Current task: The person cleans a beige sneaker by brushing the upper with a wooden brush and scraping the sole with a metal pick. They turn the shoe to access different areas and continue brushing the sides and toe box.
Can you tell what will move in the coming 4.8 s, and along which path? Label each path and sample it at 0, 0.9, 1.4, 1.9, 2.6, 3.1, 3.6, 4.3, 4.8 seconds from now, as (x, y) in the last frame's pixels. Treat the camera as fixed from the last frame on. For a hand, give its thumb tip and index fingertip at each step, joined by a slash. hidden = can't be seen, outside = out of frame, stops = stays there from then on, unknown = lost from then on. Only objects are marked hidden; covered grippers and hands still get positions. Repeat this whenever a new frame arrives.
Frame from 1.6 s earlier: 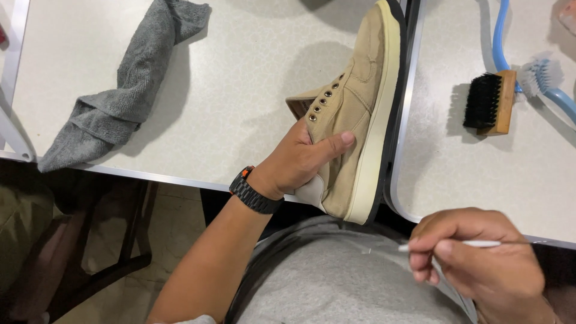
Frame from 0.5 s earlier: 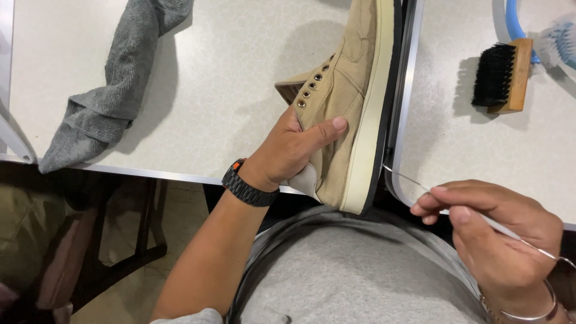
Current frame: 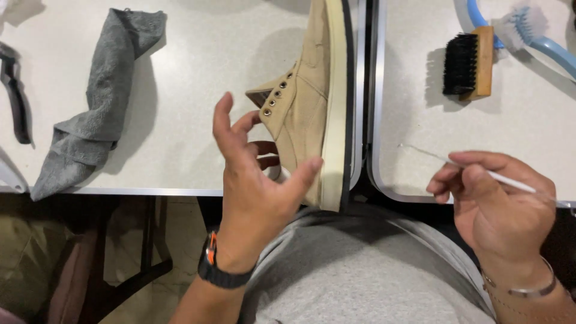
beige sneaker with black sole: (311, 106) (345, 115) (351, 114) (343, 102) (334, 140) stops
metal pick with white handle: (491, 175) (505, 166) (496, 165) (504, 142) (496, 136) (483, 143) (495, 140) (489, 138) (490, 137)
wooden brush with black bristles: (469, 64) (469, 64) (475, 62) (495, 39) stops
left hand: (318, 156)/(230, 95) (260, 155)/(263, 100) (284, 156)/(271, 106) (298, 153)/(260, 69) (278, 170)/(262, 86) (283, 171)/(266, 87) (282, 174)/(267, 89) stops
right hand: (467, 165)/(451, 160) (480, 159)/(468, 157) (467, 159)/(452, 158) (479, 143)/(461, 138) (478, 138)/(464, 135) (459, 143)/(450, 139) (477, 137)/(469, 129) (469, 137)/(460, 128) (469, 137)/(464, 130)

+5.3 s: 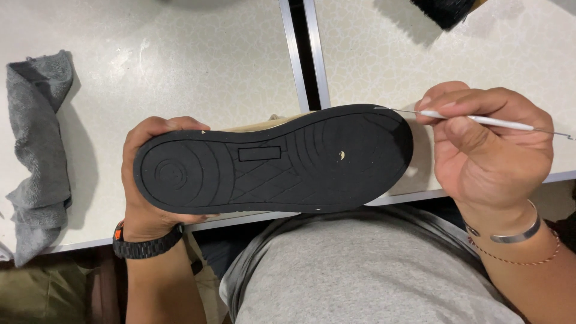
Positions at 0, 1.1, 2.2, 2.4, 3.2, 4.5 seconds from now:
beige sneaker with black sole: (274, 162) (203, 115) (215, 127) (213, 129) (246, 153) (245, 160)
metal pick with white handle: (475, 119) (472, 128) (387, 148) (387, 162) (482, 218) (422, 133)
left hand: (213, 215)/(168, 128) (139, 196)/(92, 116) (187, 194)/(115, 122) (188, 194)/(115, 124) (208, 217)/(165, 159) (203, 222)/(166, 158)
right hand: (454, 123)/(448, 112) (449, 132)/(428, 118) (418, 152)/(387, 144) (401, 165)/(388, 167) (470, 213)/(407, 208) (388, 129)/(412, 127)

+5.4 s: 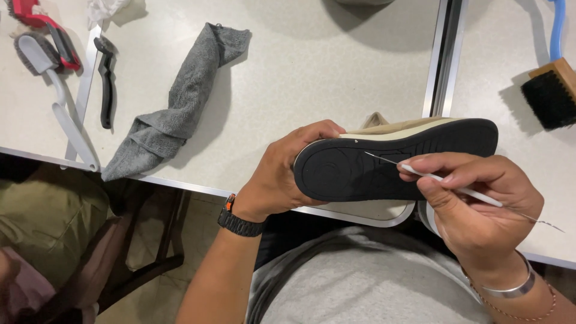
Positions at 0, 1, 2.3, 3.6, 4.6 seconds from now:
metal pick with white handle: (452, 184) (461, 175) (504, 160) (563, 160) (573, 188)
left hand: (344, 194)/(341, 138) (343, 195)/(341, 137) (347, 194)/(341, 138) (343, 192)/(335, 140) (342, 194)/(329, 131)
right hand: (423, 180)/(442, 181) (434, 176)/(452, 175) (475, 157)/(500, 163) (536, 151)/(560, 163) (548, 173)/(564, 187)

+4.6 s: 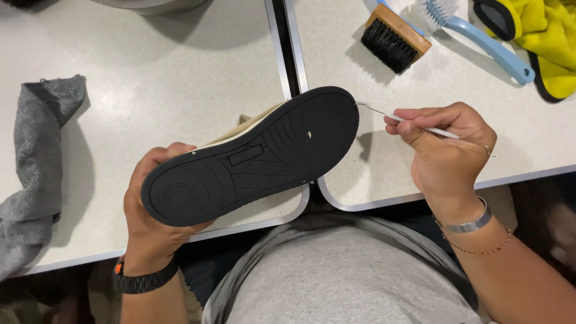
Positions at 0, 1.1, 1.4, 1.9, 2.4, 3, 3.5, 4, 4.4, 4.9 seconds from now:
beige sneaker with black sole: (252, 157) (262, 155) (275, 151) (276, 150) (269, 150) (261, 152) (253, 156) (265, 151) (263, 153) (268, 149)
metal pick with white handle: (423, 126) (400, 200) (398, 208) (377, 225) (360, 238) (345, 226) (323, 210) (298, 197) (296, 189) (356, 155)
left hand: (218, 213)/(177, 156) (235, 212)/(191, 159) (253, 212)/(203, 162) (253, 211)/(214, 165) (249, 204)/(214, 161) (248, 207)/(209, 161) (241, 210)/(207, 166) (249, 207)/(211, 163) (245, 208)/(212, 166) (251, 206)/(215, 163)
right hand: (401, 119)/(415, 127) (377, 182)/(387, 191) (370, 191)/(383, 196) (367, 211)/(364, 205) (366, 218)/(393, 214) (292, 194)/(312, 195) (304, 202)/(324, 199) (273, 190)/(295, 193) (266, 184)/(283, 183) (326, 145)/(344, 151)

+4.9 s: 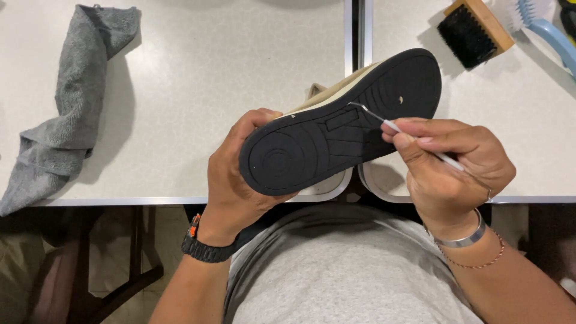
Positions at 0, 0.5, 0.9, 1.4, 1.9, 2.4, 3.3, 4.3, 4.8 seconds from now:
beige sneaker with black sole: (341, 122) (334, 128) (318, 146) stops
metal pick with white handle: (425, 146) (511, 129) (496, 148) (465, 155) (447, 169) (419, 205) (421, 197) (431, 189) (418, 199)
left hand: (309, 179)/(281, 127) (291, 175)/(270, 116) (258, 166)/(254, 105) (255, 169)/(252, 110) (256, 169)/(251, 109) (256, 167)/(251, 107) (257, 168)/(249, 111) (255, 167)/(247, 106) (255, 169)/(249, 105)
right hand: (392, 131)/(413, 140) (484, 119)/(510, 115) (478, 144)/(483, 144) (429, 147)/(458, 152) (406, 157)/(437, 165) (412, 214)/(415, 195) (410, 198)/(414, 183) (412, 175)/(434, 192) (416, 210)/(399, 182)

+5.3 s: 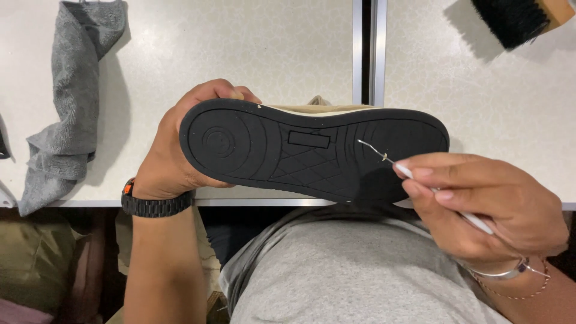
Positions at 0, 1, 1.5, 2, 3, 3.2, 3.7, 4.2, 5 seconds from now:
beige sneaker with black sole: (315, 149) (314, 150) (315, 153) (316, 155) (316, 139) stops
metal pick with white handle: (445, 198) (441, 212) (419, 190) (418, 235) outside outside (570, 121) (540, 157) (522, 158)
left hand: (248, 178)/(240, 107) (250, 176)/(242, 110) (249, 181)/(244, 112) (251, 181)/(246, 110) (263, 182)/(244, 105) stops
right hand: (437, 190)/(417, 184) (416, 195)/(433, 189) (385, 172)/(404, 181) (383, 225)/(403, 233) outside outside (574, 118)/(566, 114) (536, 155)/(527, 141) (524, 153)/(509, 149)

